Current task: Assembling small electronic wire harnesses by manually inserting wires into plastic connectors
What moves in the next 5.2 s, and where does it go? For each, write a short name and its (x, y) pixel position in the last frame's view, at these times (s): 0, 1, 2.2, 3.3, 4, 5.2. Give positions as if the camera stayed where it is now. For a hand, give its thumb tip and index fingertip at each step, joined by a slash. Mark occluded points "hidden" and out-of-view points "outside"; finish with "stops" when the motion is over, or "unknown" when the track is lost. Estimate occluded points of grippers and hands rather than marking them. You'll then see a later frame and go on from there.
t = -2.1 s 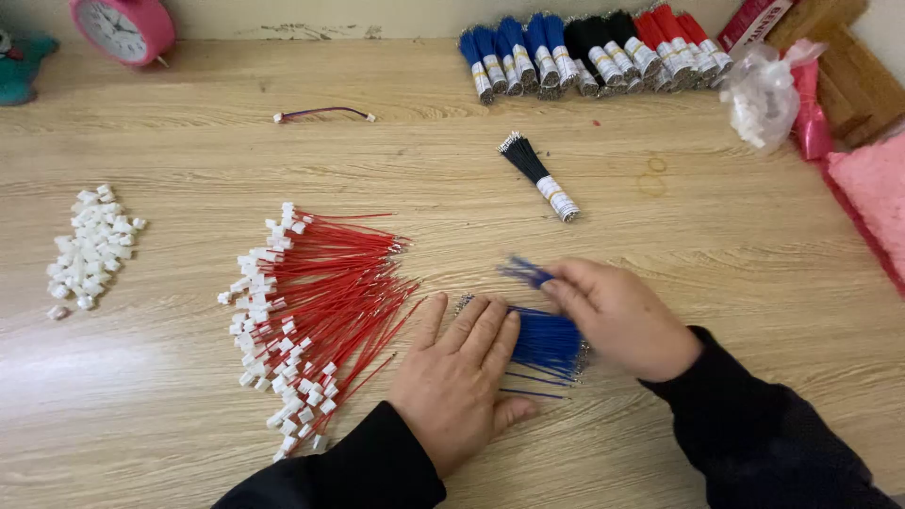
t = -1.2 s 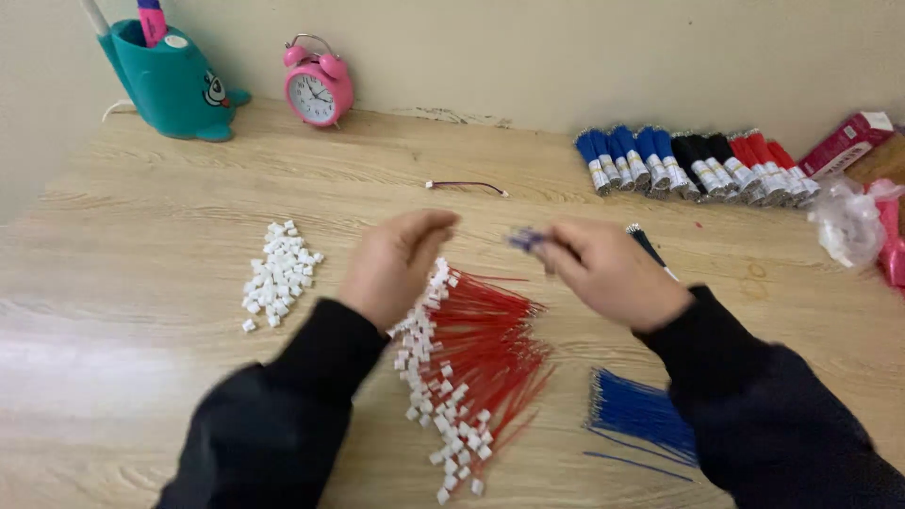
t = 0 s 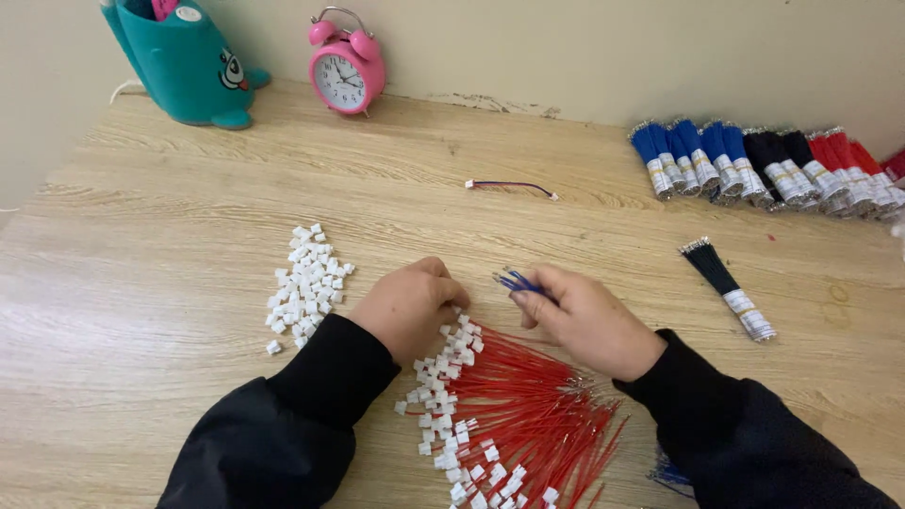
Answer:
small bunch of blue wires: (527, 286) (560, 232) (538, 245) (531, 254) (567, 204) (521, 263)
red wire with white connector: (498, 332) (483, 234) (511, 241) (522, 240) (512, 253) (517, 246)
left hand: (455, 315)/(462, 307) (450, 244)/(454, 235) (483, 256)/(494, 245) (483, 262)/(492, 254) (470, 259)/(479, 252) (466, 301)/(474, 296)
right hand: (524, 295)/(518, 301) (545, 232)/(536, 235) (519, 255)/(516, 253) (514, 262)/(516, 262) (550, 207)/(542, 219) (513, 272)/(511, 269)

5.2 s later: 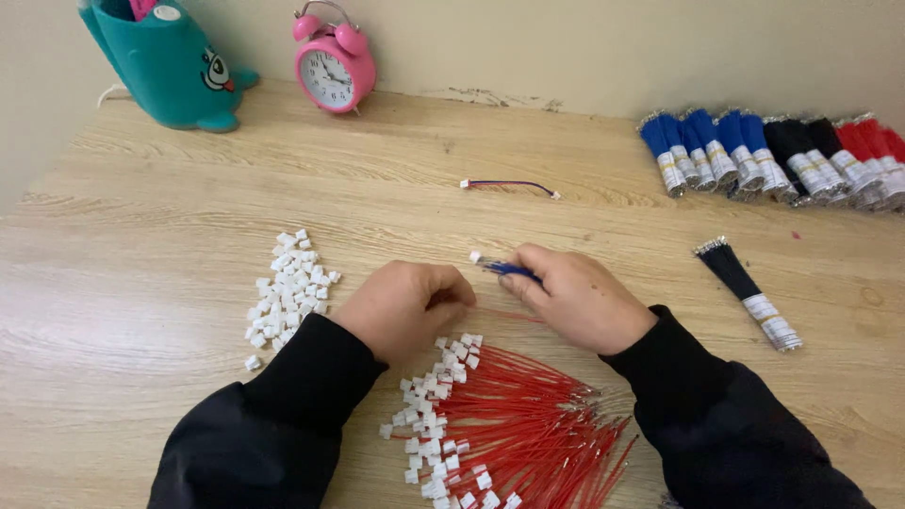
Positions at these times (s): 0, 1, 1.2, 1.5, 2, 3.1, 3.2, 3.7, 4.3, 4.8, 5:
small bunch of blue wires: (518, 271) (533, 252) (532, 247) (527, 256) (522, 258) (555, 210) (538, 213) (504, 262) (492, 271) (505, 259) (527, 255)
red wire with white connector: (505, 312) (488, 272) (486, 265) (490, 267) (490, 266) (506, 276) (500, 276) (500, 276) hidden hidden hidden
red wire with white connector: hidden hidden hidden hidden hidden hidden hidden (506, 363) (488, 293) (483, 274) (490, 277)
left hand: (460, 313)/(468, 306) (483, 275)/(484, 265) (470, 267)/(473, 245) (473, 273)/(475, 249) (473, 273)/(474, 249) (462, 268)/(472, 249) (467, 285)/(477, 263) (469, 361)/(469, 349) (472, 282)/(476, 271) (479, 275)/(480, 270) (483, 277)/(487, 269)
right hand: (509, 281)/(508, 277) (502, 271)/(499, 264) (514, 260)/(510, 260) (511, 261)/(504, 266) (506, 269)/(506, 269) (535, 215)/(527, 233) (536, 224)/(526, 234) (505, 272)/(508, 280) (501, 277)/(496, 285) (496, 269)/(496, 271) (501, 270)/(496, 266)

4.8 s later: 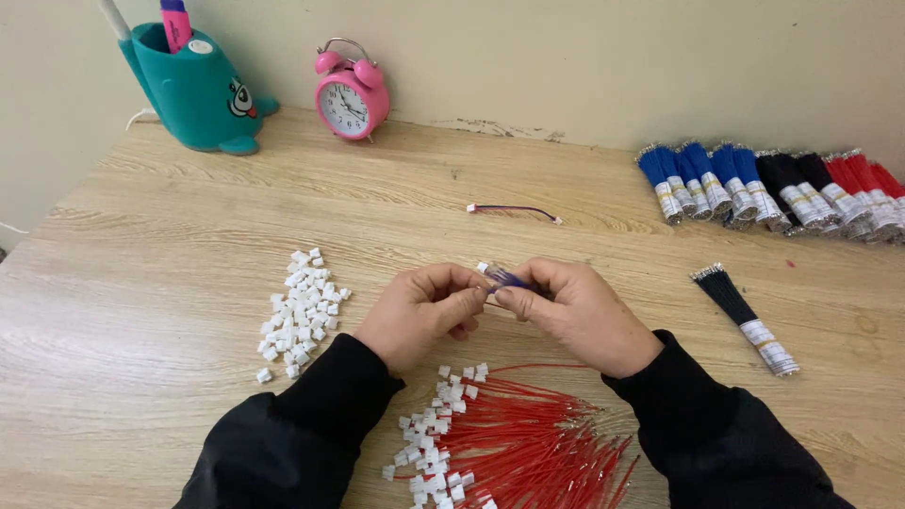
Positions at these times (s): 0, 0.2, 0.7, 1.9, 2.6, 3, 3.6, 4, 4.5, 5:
small bunch of blue wires: (511, 280) (531, 277) (533, 279) (538, 283) (535, 284) (537, 284) (531, 290) (528, 286) (540, 237) (508, 280)
red wire with white connector: (489, 294) (496, 298) (490, 288) (497, 292) (537, 332) (540, 331) (524, 335) (493, 293) (506, 303) (506, 303)
left hand: (485, 295)/(486, 290) (489, 297)/(493, 290) (473, 286)/(480, 276) (475, 291)/(484, 278) (477, 292)/(486, 279) (477, 292)/(485, 278) (481, 293)/(487, 281) (484, 293)/(487, 279) (493, 353)/(490, 333) (486, 376)/(476, 366)
right hand: (502, 290)/(501, 292) (506, 290)/(502, 287) (513, 289)/(509, 289) (510, 295)/(513, 290) (512, 299)/(511, 296) (513, 295)/(513, 292) (511, 301)/(513, 300) (503, 295)/(502, 294) (541, 244)/(525, 256) (516, 286)/(507, 297)

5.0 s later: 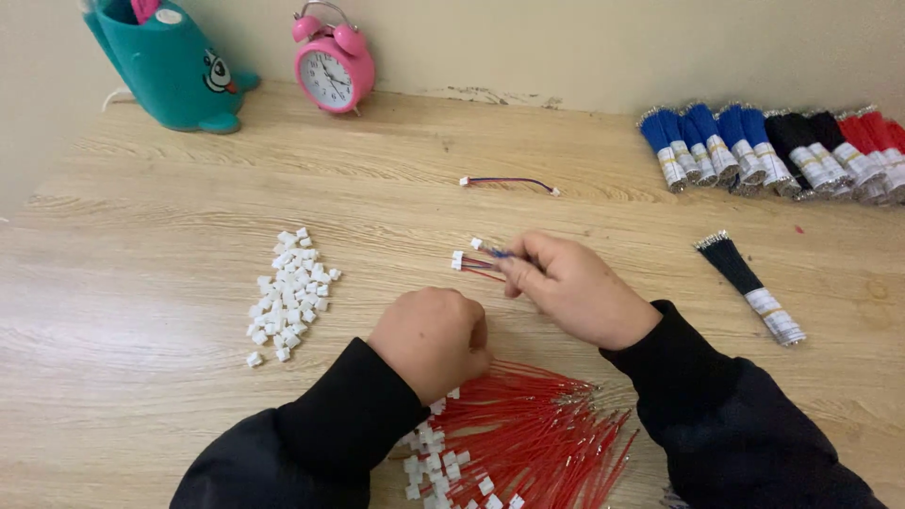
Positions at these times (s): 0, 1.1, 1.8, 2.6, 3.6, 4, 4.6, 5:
small bunch of blue wires: (502, 254) (500, 264) (529, 274) (530, 276) (533, 223) (501, 264) (494, 280) (524, 277)
red wire with white connector: (509, 363) (474, 303) (476, 293) (481, 294) (483, 306) (483, 306) (483, 306) hidden
red wire with white connector: hidden hidden hidden hidden hidden (504, 364) (491, 301) (491, 298)
left hand: (482, 353)/(471, 344) (474, 281)/(477, 270) (466, 280)/(476, 270) (469, 283)/(479, 271) (460, 318)/(472, 296) (467, 347)/(465, 341) (474, 286)/(476, 275) (477, 287)/(479, 277)
right hand: (510, 260)/(502, 272) (501, 276)/(495, 278) (501, 289)/(497, 279) (497, 287)/(502, 285) (540, 231)/(522, 241) (511, 276)/(508, 284) (500, 286)/(494, 292) (500, 283)/(494, 284)

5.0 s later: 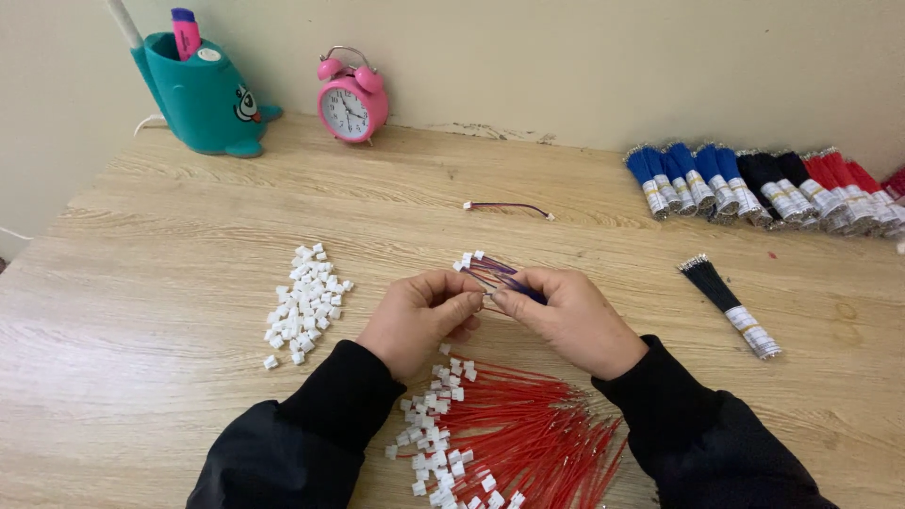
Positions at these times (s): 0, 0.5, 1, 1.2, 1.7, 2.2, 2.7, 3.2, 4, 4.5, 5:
small bunch of blue wires: (523, 290) (530, 291) (530, 288) (531, 289) (528, 294) (531, 256) (501, 292) (494, 299) (496, 306) (525, 297) (531, 287)
red wire with white connector: (493, 308) (533, 334) (526, 332) (527, 332) (524, 335) (505, 303) (489, 292) stops
red wire with white connector: hidden hidden hidden hidden hidden (493, 364) (493, 364) (483, 318) (487, 318) (480, 298) (485, 293)
left hand: (480, 300)/(481, 292) (469, 291)/(477, 284) (469, 289)/(478, 285) (470, 289)/(478, 284) (478, 293)/(482, 287) (463, 280)/(465, 273) (440, 358)/(448, 336) (451, 322)/(469, 301) (473, 303)/(475, 298) (473, 297)/(477, 291) (464, 289)/(473, 276)
right hand: (501, 295)/(496, 297) (503, 305)/(503, 300) (504, 304)/(504, 300) (503, 306)/(504, 301) (501, 304)/(500, 301) (525, 261)/(511, 266) (505, 299)/(499, 305) (497, 303)/(489, 309) (500, 306)/(489, 305) (495, 299)/(489, 292) (502, 298)/(500, 295)

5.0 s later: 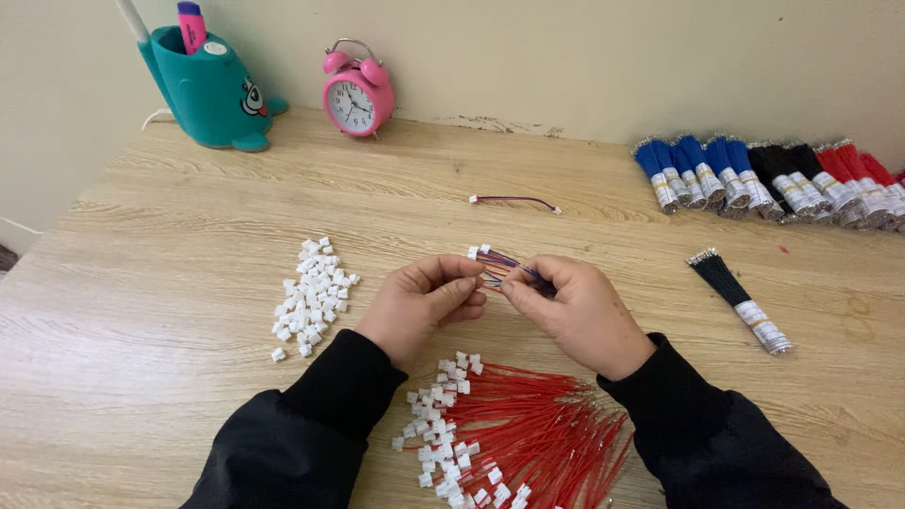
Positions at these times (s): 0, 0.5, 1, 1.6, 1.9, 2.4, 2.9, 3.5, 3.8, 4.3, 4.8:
small bunch of blue wires: (537, 281) (535, 282) (535, 285) (525, 270) (510, 278) (506, 334) (506, 297) (509, 296) (529, 291) stops
red wire with white connector: hidden hidden hidden hidden hidden (501, 375) (500, 325) (491, 300) (493, 294) stops
left hand: (470, 283)/(479, 270) (476, 287)/(484, 271) (483, 289)/(489, 274) (478, 284)/(483, 271) (454, 315)/(467, 286) (463, 362)/(469, 353) (469, 321)/(476, 308) (481, 301)/(485, 291) (472, 291)/(482, 277) stops
right hand: (509, 292)/(506, 289) (508, 287)/(506, 288) (507, 287)/(511, 293) (510, 267)/(507, 280) (506, 285)/(493, 292) (498, 360)/(494, 353) (508, 310)/(499, 309) (503, 305)/(500, 303) (508, 296)/(504, 295) stops

